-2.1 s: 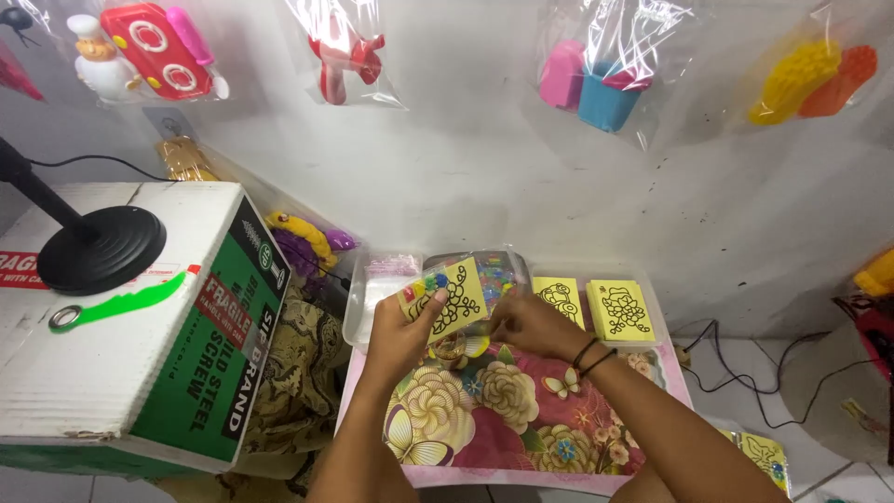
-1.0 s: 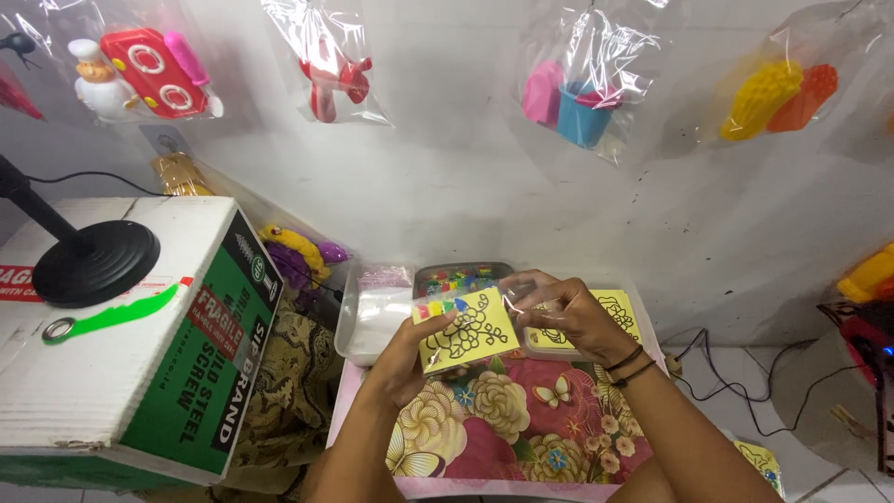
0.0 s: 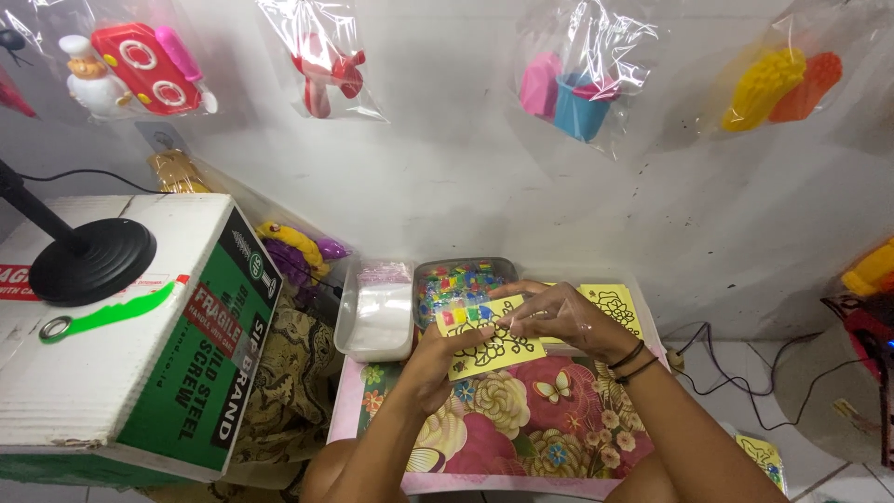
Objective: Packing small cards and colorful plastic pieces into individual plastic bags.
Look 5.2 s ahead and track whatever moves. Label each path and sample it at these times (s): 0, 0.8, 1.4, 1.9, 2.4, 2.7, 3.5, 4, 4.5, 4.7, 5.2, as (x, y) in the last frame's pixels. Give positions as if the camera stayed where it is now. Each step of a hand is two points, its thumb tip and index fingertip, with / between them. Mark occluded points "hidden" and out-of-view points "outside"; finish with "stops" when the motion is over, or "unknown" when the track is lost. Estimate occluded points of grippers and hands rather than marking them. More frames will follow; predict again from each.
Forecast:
yellow picture card with colorful pieces in a clear bag: (489, 334) (477, 326) (478, 326) (479, 328) (478, 326) (476, 325) (478, 328) (474, 326) stops
left hand: (492, 331)/(481, 328) (477, 324)/(468, 315) (476, 327)/(467, 318) (481, 328)/(471, 319) (478, 327)/(467, 316) (476, 326)/(465, 316) (481, 325)/(468, 318) (476, 322)/(460, 313) stops
right hand: (509, 329)/(497, 323) (547, 293)/(542, 294) (532, 306)/(532, 306) (524, 310)/(522, 304) (526, 309)/(521, 306) (525, 307)/(519, 307) (521, 310)/(508, 317) (567, 253)/(519, 273) (546, 281)/(548, 225) (520, 307)/(518, 245) (533, 294)/(529, 239)

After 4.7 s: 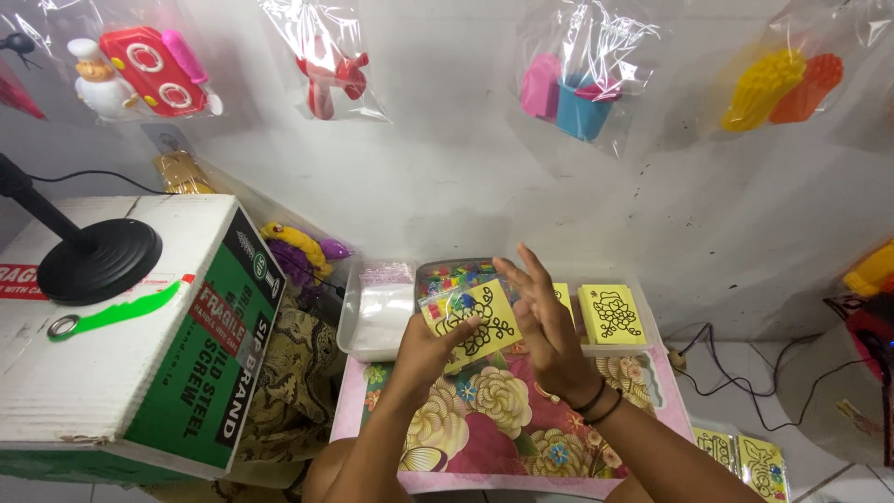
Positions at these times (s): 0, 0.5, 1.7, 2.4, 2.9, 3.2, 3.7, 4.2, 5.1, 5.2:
yellow picture card with colorful pieces in a clear bag: (474, 321) (475, 321) (482, 300) (485, 322) (487, 312) stops
left hand: (482, 323)/(467, 321) (480, 319)/(466, 316) (466, 294)/(464, 299) (453, 310)/(425, 267) (475, 330)/(432, 259) (479, 328)/(436, 260) (474, 328)/(442, 260) (475, 333)/(447, 262) (483, 324)/(449, 263) (485, 325)/(447, 263)
right hand: (522, 308)/(520, 247) (534, 295)/(530, 241) (504, 299)/(527, 245) (509, 313)/(506, 262) (512, 303)/(513, 259) (507, 319)/(509, 263) (509, 332)/(501, 260) (497, 341)/(496, 264) (499, 349)/(488, 280) (498, 350)/(483, 274)

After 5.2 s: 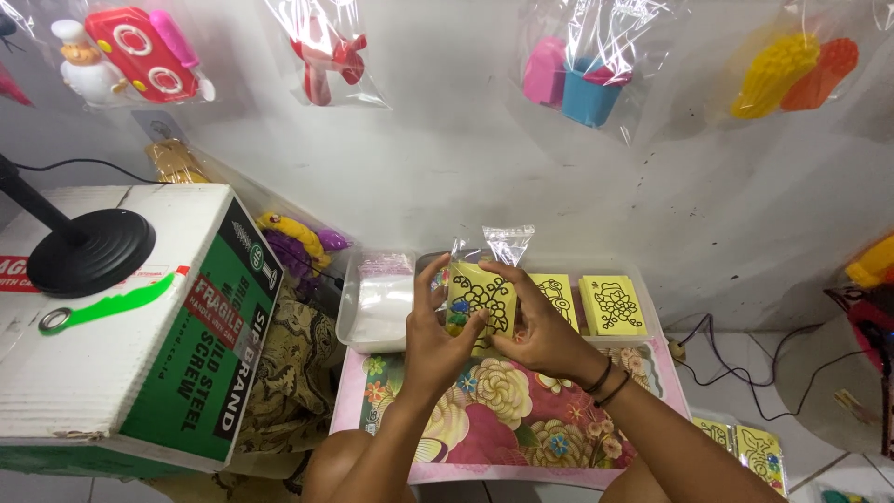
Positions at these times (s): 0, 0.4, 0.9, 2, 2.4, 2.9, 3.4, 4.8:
yellow picture card with colorful pieces in a clear bag: (482, 302) (480, 302) (479, 306) (479, 328) (482, 331) (485, 330) (489, 331) (486, 323)
left hand: (483, 315)/(445, 251) (483, 313)/(446, 253) (484, 312)/(441, 252) (448, 293)/(417, 253) (451, 295)/(423, 255) (446, 291)/(411, 254) (446, 291)/(415, 257) (445, 289)/(450, 292)
right hand: (497, 340)/(481, 263) (496, 341)/(480, 264) (499, 319)/(492, 255) (506, 312)/(489, 277) (512, 299)/(496, 283) (512, 301)/(500, 287) (512, 296)/(501, 279) (516, 287)/(511, 292)

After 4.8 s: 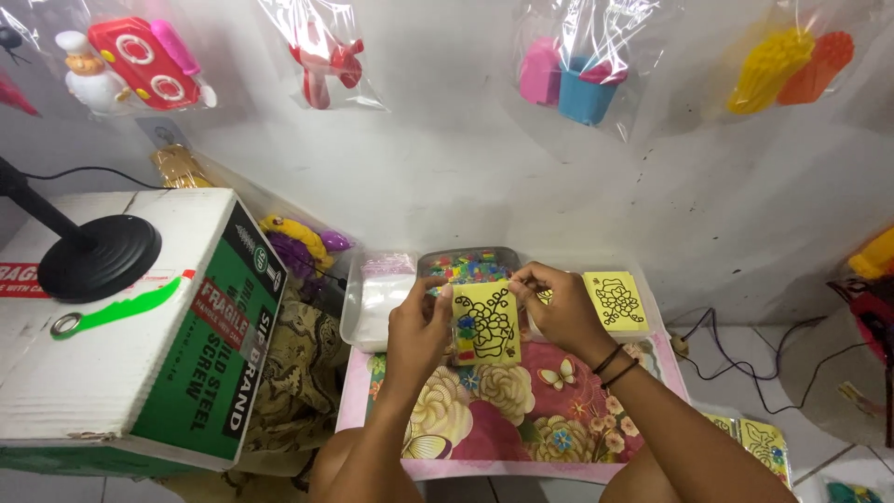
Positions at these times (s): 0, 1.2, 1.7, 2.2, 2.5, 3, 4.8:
yellow picture card with colorful pieces in a clear bag: (486, 323) (526, 303) (706, 296) outside outside outside (743, 483)
left hand: (445, 289)/(450, 292) (453, 299)/(455, 318) (457, 301)/(467, 323) (456, 296)/(450, 329) (454, 298)/(447, 330) (449, 303)/(435, 334) unknown
right hand: (515, 286)/(510, 292) (539, 272)/(537, 282) (751, 274)/(728, 275) outside outside outside (725, 483)/(748, 471)

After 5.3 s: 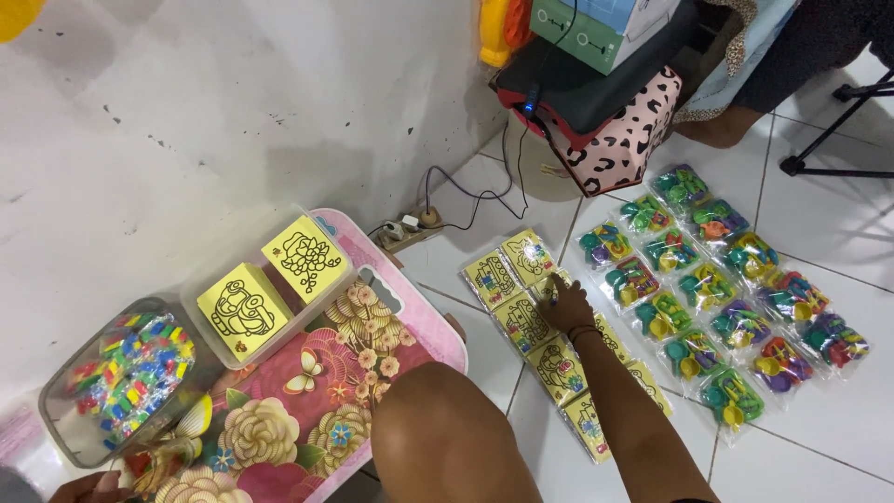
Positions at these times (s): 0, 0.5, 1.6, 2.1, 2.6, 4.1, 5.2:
yellow picture card with colorful pieces in a clear bag: (552, 291) (553, 291) (531, 277) hidden hidden hidden hidden
empty clear plastic bag: hidden hidden hidden hidden hidden (114, 439) outside
right hand: (542, 302)/(554, 276) (538, 312)/(544, 277) (517, 279)/(514, 250) (247, 440)/(226, 383) outside/(114, 501) (222, 458)/(227, 435) (202, 469)/(218, 436)

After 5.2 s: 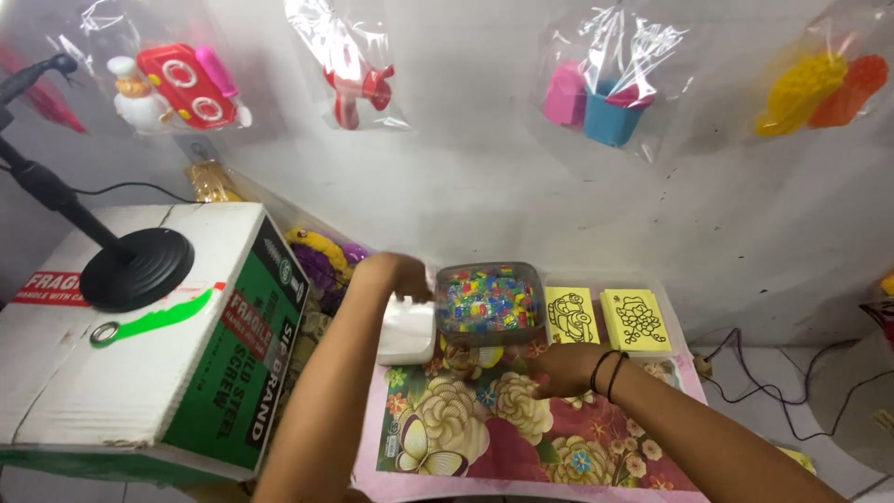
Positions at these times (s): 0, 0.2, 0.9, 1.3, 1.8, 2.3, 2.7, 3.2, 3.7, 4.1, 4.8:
empty clear plastic bag: (415, 303) (458, 310) (567, 350) (584, 373) (580, 369) (579, 367) (578, 373) (587, 372) (583, 366) (575, 357) (575, 354)
left hand: (424, 304)/(419, 301) (463, 309)/(453, 299) (522, 395)/(519, 385) (562, 393)/(554, 376) (560, 368)/(551, 342) (550, 343)/(539, 361) (552, 348)/(540, 369) (564, 348)/(555, 365) (555, 344)/(555, 355) stops
right hand: (536, 395)/(536, 381) (529, 386)/(540, 373) (582, 353)/(587, 358) (598, 344)/(601, 349) (594, 350)/(596, 353) (604, 323)/(607, 329) (609, 328)/(614, 341) (606, 350)/(574, 333) (618, 313)/(602, 337) (633, 328)/(636, 301) (629, 346)/(641, 332)

